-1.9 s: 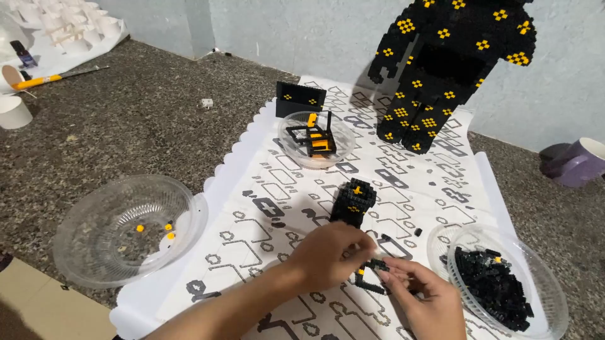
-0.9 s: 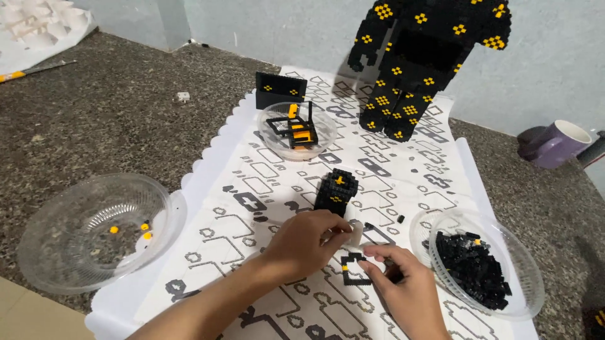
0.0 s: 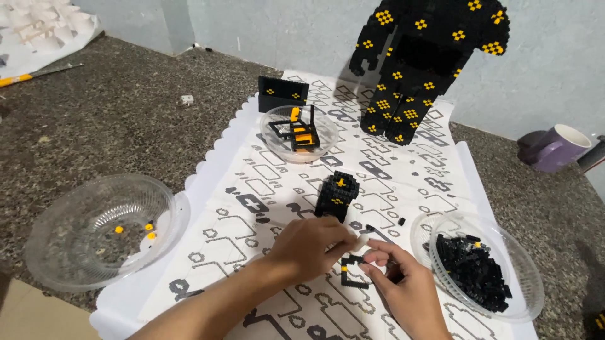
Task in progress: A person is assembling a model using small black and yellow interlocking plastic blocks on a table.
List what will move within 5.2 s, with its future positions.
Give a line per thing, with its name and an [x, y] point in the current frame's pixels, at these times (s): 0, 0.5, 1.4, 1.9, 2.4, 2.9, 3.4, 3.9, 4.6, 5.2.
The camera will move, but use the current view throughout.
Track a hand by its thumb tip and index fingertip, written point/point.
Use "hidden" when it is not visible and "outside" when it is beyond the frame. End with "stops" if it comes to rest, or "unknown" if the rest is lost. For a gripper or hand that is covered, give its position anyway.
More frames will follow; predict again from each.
small black and yellow block frame: [353, 270] [352, 266] [364, 249] [364, 254] stops
left hand: [357, 244]/[358, 242] [328, 227]/[343, 219] [364, 249]/[366, 245] [363, 252]/[362, 249] [362, 246]/[358, 249] [361, 248]/[361, 245] [362, 246]/[360, 252] [364, 246]/[360, 254] [362, 240]/[362, 250] [367, 249]/[361, 252]
right hand: [364, 267]/[367, 245] [366, 265]/[371, 244] [384, 254]/[392, 237] [378, 258]/[383, 237] [377, 256]/[382, 240] [374, 260]/[376, 241] [375, 258]/[376, 242] [378, 257]/[376, 244] [380, 255]/[379, 245] [376, 257]/[376, 250]

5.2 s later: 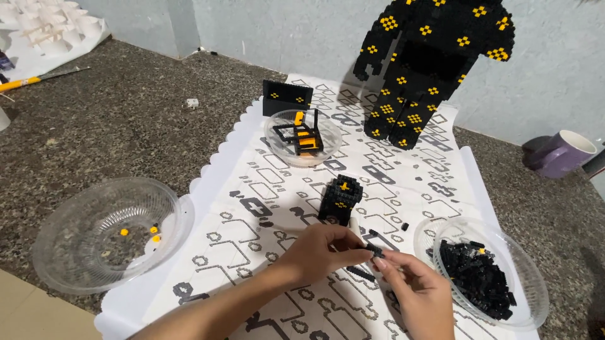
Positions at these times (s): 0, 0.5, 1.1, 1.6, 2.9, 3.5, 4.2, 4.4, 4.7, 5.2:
small black and yellow block frame: [366, 262] [359, 264] [353, 267] [341, 256] [346, 279] stops
tiny black block: [405, 226] [405, 226] [405, 226] [405, 226] hidden [367, 252] hidden hidden hidden hidden
left hand: [371, 255]/[365, 258] [369, 258]/[366, 260] [368, 254]/[368, 260] [353, 238]/[356, 246] [364, 251]/[358, 248] [368, 254]/[384, 240] [379, 278]/[370, 273] [378, 282]/[368, 278] [374, 286]/[364, 282] [373, 285]/[366, 281]
right hand: [379, 263]/[380, 256] [374, 268]/[372, 252] [375, 267]/[369, 257] [472, 257]/[467, 253] [420, 243]/[400, 239] [375, 266]/[373, 223] [368, 274]/[364, 243] [369, 278]/[362, 250] [372, 282]/[364, 253] [377, 284]/[366, 260]

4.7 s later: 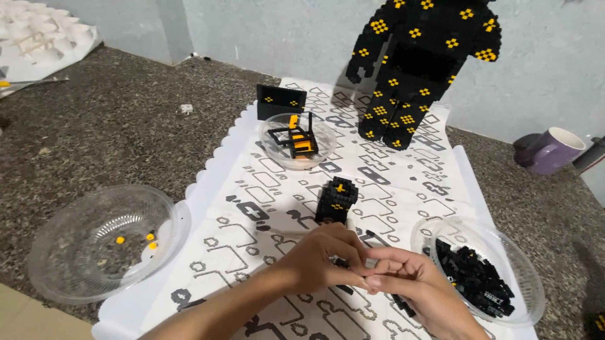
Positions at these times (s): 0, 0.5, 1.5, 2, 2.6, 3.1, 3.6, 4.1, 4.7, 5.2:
small black and yellow block frame: [342, 280] [342, 280] [342, 280] [342, 280] [343, 270] [337, 247] [342, 253] [352, 259] stops
left hand: [370, 285]/[360, 281] [369, 284]/[361, 280] [367, 268]/[363, 255] [350, 244]/[351, 238] [358, 296]/[361, 265] [355, 245]/[352, 240] [359, 242]/[362, 237] [356, 245]/[367, 237] stops
right hand: [368, 281]/[360, 253] [373, 284]/[361, 260] [371, 265]/[358, 268] [446, 249]/[443, 250] [397, 254]/[390, 243] [365, 259]/[361, 249] [365, 259]/[366, 247] [365, 261]/[368, 243] stops

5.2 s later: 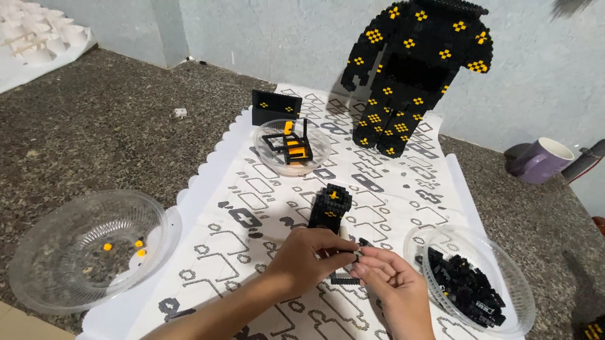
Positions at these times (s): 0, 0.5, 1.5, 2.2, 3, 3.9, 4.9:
small black and yellow block frame: [346, 268] [348, 269] [348, 271] [346, 272] [348, 273] [348, 274] [338, 283]
small white piece of paper: [344, 232] [344, 232] [344, 232] [344, 232] hidden hidden [339, 245]
left hand: [352, 256]/[359, 247] [354, 256]/[360, 249] [353, 257]/[359, 250] [353, 261]/[355, 253] [354, 261]/[357, 255] [355, 262]/[355, 260] [330, 253]/[334, 236]
right hand: [359, 269]/[361, 250] [360, 268]/[362, 250] [360, 269]/[361, 249] [356, 274]/[359, 251] [357, 272]/[361, 252] [356, 274]/[360, 255] [351, 282]/[351, 255]

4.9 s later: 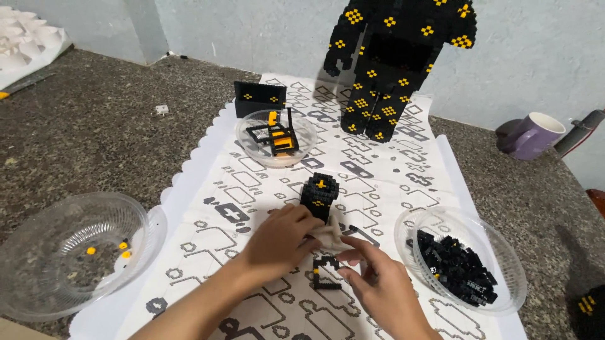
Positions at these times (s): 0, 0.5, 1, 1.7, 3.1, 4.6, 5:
small white piece of paper: [328, 233] [341, 244] [343, 246] [334, 241] [345, 255] [326, 240] [329, 244]
left hand: [319, 242]/[322, 225] [326, 243]/[331, 245] [329, 248]/[335, 249] [319, 254]/[322, 252] [335, 258]/[343, 254] [313, 240]/[318, 238] [327, 247]/[330, 249]

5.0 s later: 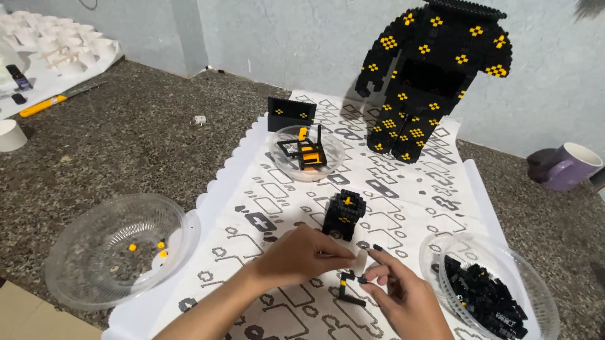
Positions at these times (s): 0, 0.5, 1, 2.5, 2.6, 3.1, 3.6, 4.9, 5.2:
small black and yellow block frame: [351, 287] [353, 292] [352, 291] [352, 254] stops
left hand: [357, 265]/[359, 266] [348, 260]/[344, 273] [348, 272]/[351, 271] [352, 241]/[356, 238] stops
right hand: [365, 286]/[367, 255] [366, 287]/[367, 255] [365, 286]/[368, 255] [380, 269]/[385, 241] [380, 271]/[379, 242] [378, 271]/[375, 256] [385, 271]/[376, 266] stops

